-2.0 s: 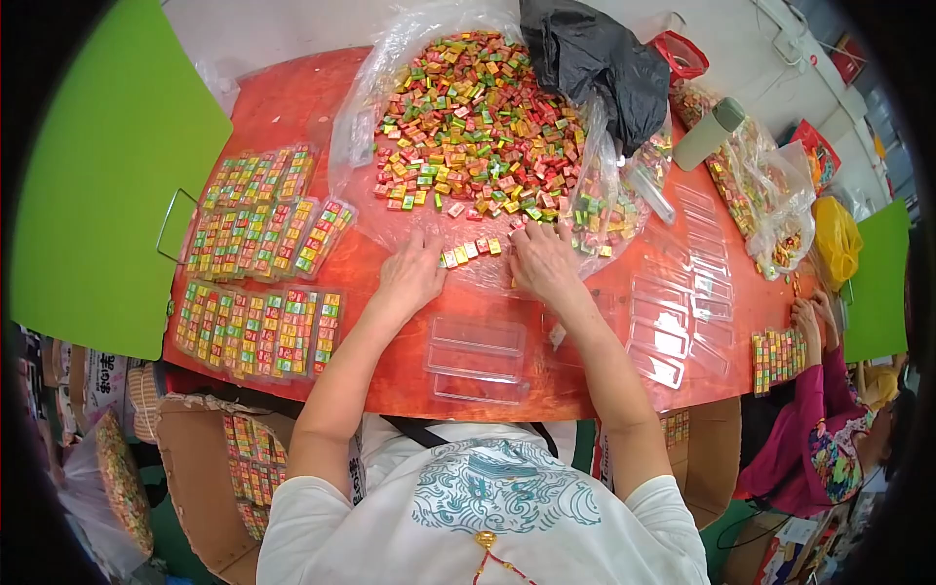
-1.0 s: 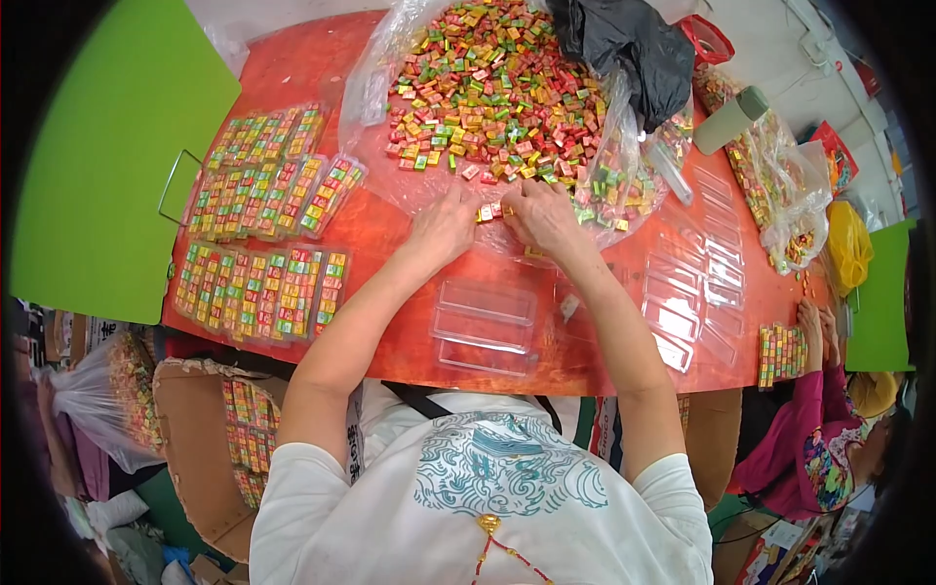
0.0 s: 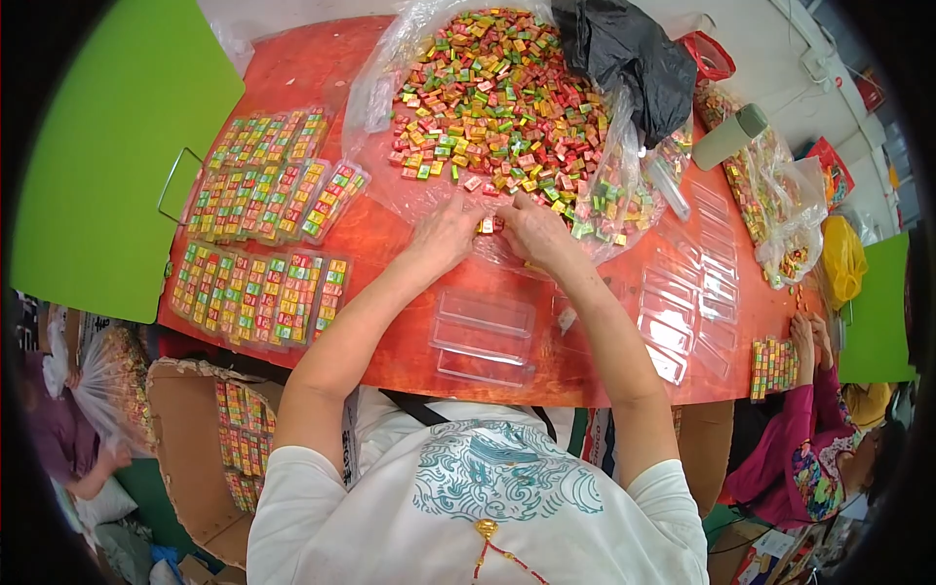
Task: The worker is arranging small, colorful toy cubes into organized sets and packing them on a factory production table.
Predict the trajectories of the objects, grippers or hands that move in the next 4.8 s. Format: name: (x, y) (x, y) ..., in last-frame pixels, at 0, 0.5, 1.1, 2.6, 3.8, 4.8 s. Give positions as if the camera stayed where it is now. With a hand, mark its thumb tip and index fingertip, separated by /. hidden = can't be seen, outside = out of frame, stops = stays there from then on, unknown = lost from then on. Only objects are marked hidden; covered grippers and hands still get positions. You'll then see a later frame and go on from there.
row of colorful cubes, mostly pink and yellow: (490, 224) (488, 311) (500, 311) (491, 304) (497, 290) (330, 149)
clear plastic tray: (484, 310) (484, 310) (498, 314) (491, 306) (494, 291) (330, 149)
left hand: (469, 231)/(479, 213) (467, 310)/(483, 290) (494, 335)/(501, 280) (465, 315)/(475, 289) (476, 306)/(489, 274) (325, 166)/(321, 151)
right hand: (507, 230)/(506, 220) (505, 325)/(502, 302) (517, 323)/(522, 311) (515, 312)/(511, 300) (561, 359)/(565, 342) (558, 361)/(563, 343)

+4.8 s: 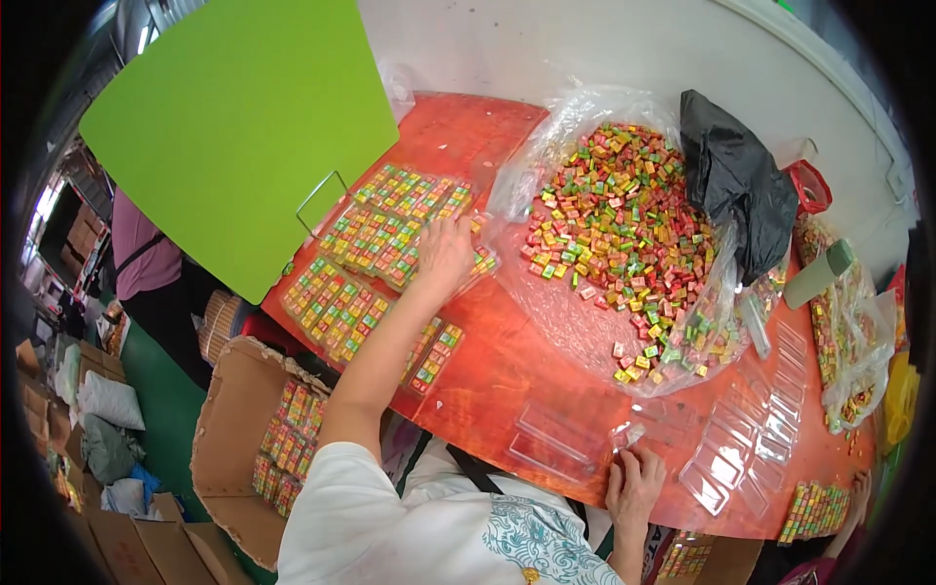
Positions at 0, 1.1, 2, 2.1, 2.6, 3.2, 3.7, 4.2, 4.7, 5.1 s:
clear plastic tray: (560, 431) (560, 431) (560, 431) (560, 431) (560, 431) (560, 431) (560, 431) (575, 431) (555, 411) (557, 413)
clear plastic tray: (551, 459) (551, 459) (551, 459) (551, 459) (551, 459) (551, 459) (551, 459) (554, 463) (543, 451) (546, 441)
left hand: (464, 239)/(463, 224) (525, 211)/(516, 205) (541, 205)/(531, 194) (538, 205)/(527, 195) (499, 218)/(491, 209) (504, 280)/(510, 264) (553, 339)/(570, 319) (545, 433)/(570, 409) (523, 440)/(539, 413) (525, 431)/(526, 425)

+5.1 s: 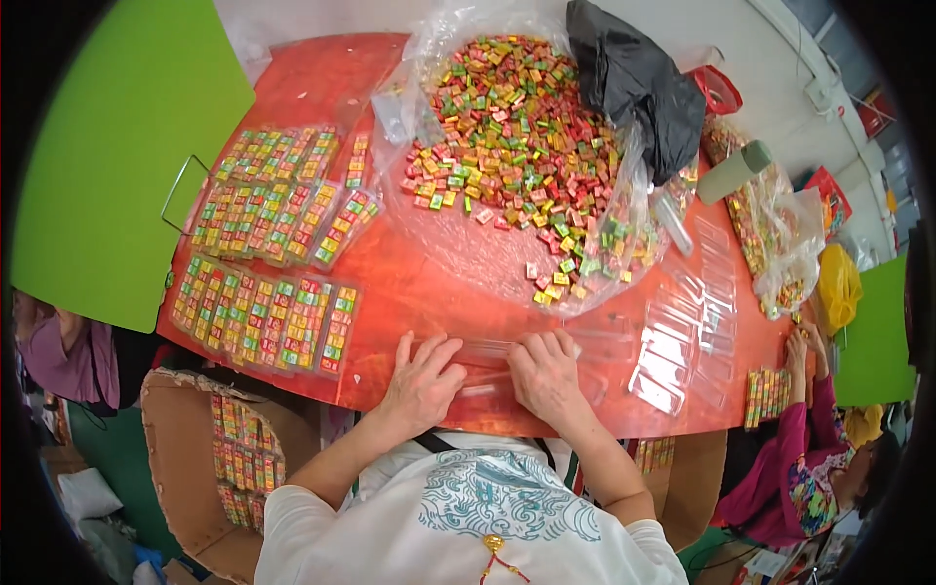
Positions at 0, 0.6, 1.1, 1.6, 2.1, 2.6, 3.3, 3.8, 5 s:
clear plastic tray: (484, 352) (491, 238) (471, 225) (464, 258) stops
clear plastic tray: (481, 383) (493, 273) (477, 277) (460, 316) stops
left hand: (455, 378)/(454, 372) (463, 244)/(463, 227) (457, 246)/(460, 225) (449, 214)/(457, 190) (450, 228)/(449, 207) (457, 239)/(462, 219) (463, 241)/(462, 220) (448, 247)/(445, 217) (437, 218)/(434, 203)
right hand: (516, 359)/(513, 351) (531, 273)/(530, 267) (514, 255)/(513, 241) (506, 240)/(502, 219) (492, 225)/(489, 206) (505, 246)/(505, 227) (518, 242)/(515, 234) (491, 231)/(495, 226) (497, 249)/(504, 239)

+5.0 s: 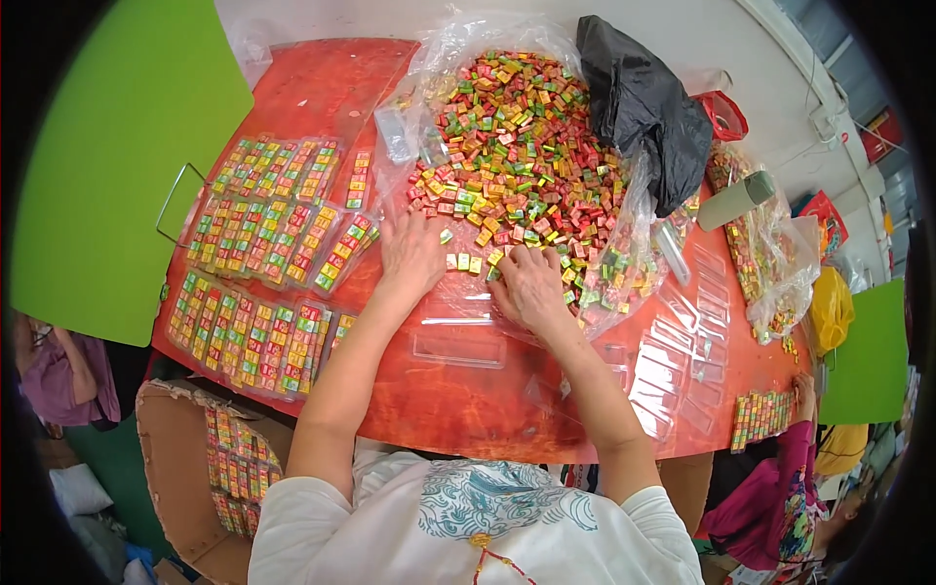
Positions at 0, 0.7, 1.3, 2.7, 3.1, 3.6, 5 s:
clear plastic tray: (461, 307) (461, 307) (461, 307) (461, 307) (461, 307) (461, 307) (478, 326)
row of colorful cubes, mostly yellow and green: (468, 263) (478, 264) (484, 263) (475, 264) (473, 261) (473, 263) (477, 305)
left hand: (439, 244)/(436, 229) (465, 272)/(458, 247) (478, 272)/(477, 249) (455, 276)/(462, 235) (441, 276)/(449, 236) (445, 271)/(455, 245) (468, 347)/(462, 291)
right hand: (498, 279)/(505, 269) (500, 257)/(501, 248) (499, 253)/(504, 244) (502, 273)/(497, 244) (499, 274)/(494, 248) (493, 276)/(486, 248) (504, 309)/(491, 295)

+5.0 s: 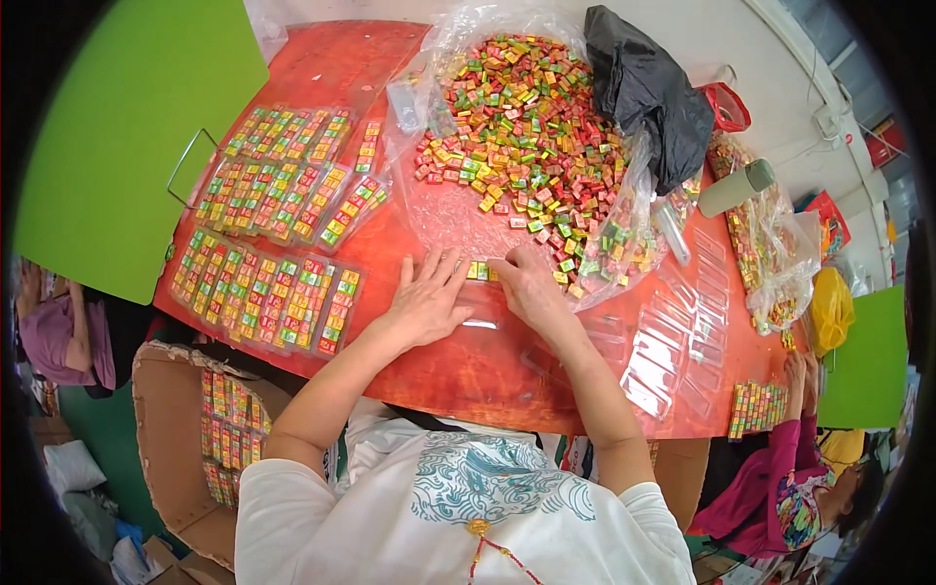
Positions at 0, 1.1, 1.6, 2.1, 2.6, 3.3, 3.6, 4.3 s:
clear plastic tray: (477, 273) (447, 266) (473, 271) (490, 268) (394, 147) (372, 132) (371, 132) (361, 143)
row of colorful cubes, mostly yellow and green: (477, 271) (445, 264) (470, 270) (488, 267) (432, 200) (372, 133) (369, 135) (361, 143)
left hand: (467, 313)/(463, 257) (433, 273)/(433, 242) (430, 269)/(435, 238) (466, 278)/(485, 250) (398, 167)/(401, 136) (376, 150)/(363, 135) (377, 138)/(365, 121) (487, 246)/(505, 222)
right hand: (503, 275)/(492, 261) (467, 285)/(455, 264) (511, 279)/(506, 261) (537, 300)/(536, 282) (534, 305)/(533, 287) (530, 312)/(533, 294) (543, 296)/(544, 280) (546, 294)/(548, 279)

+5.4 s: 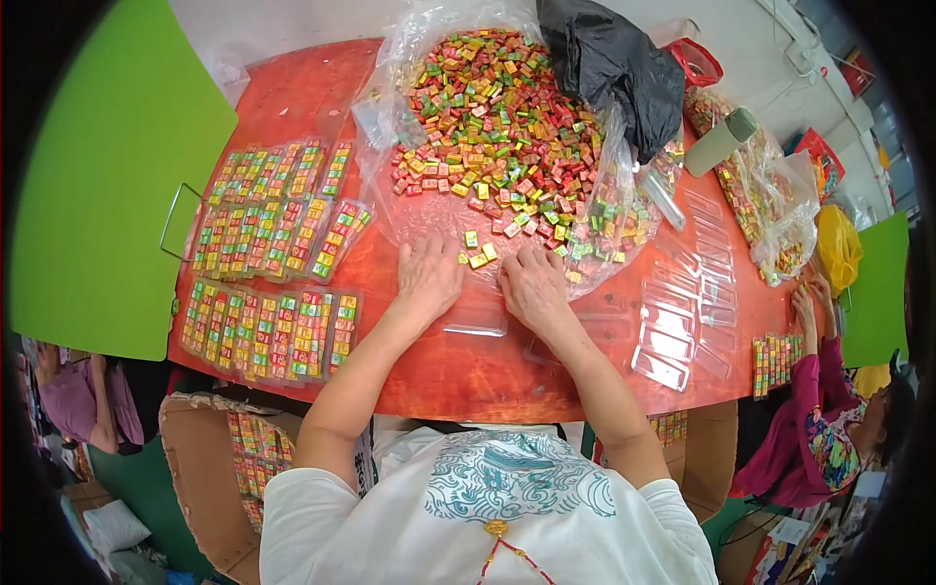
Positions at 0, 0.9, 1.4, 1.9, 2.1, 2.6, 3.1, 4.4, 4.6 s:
row of colorful cubes: (478, 259) (480, 273) (487, 274) (490, 275) (490, 275) (488, 277) (503, 279) (503, 269) (502, 268)
left hand: (460, 264)/(455, 248) (451, 269)/(451, 257) (463, 279)/(463, 262) (471, 271)/(462, 257) (472, 240)/(465, 228) (456, 271)/(460, 259) (495, 290)/(503, 260) (485, 276)/(494, 258) (485, 278)/(495, 256)
right hand: (503, 277)/(510, 269) (503, 256)/(514, 254) (510, 277)/(510, 266) (505, 264)/(511, 253) (507, 251)/(514, 240) (513, 284)/(523, 276) (526, 292)/(534, 279) (515, 271)/(521, 266) (514, 271)/(520, 266)

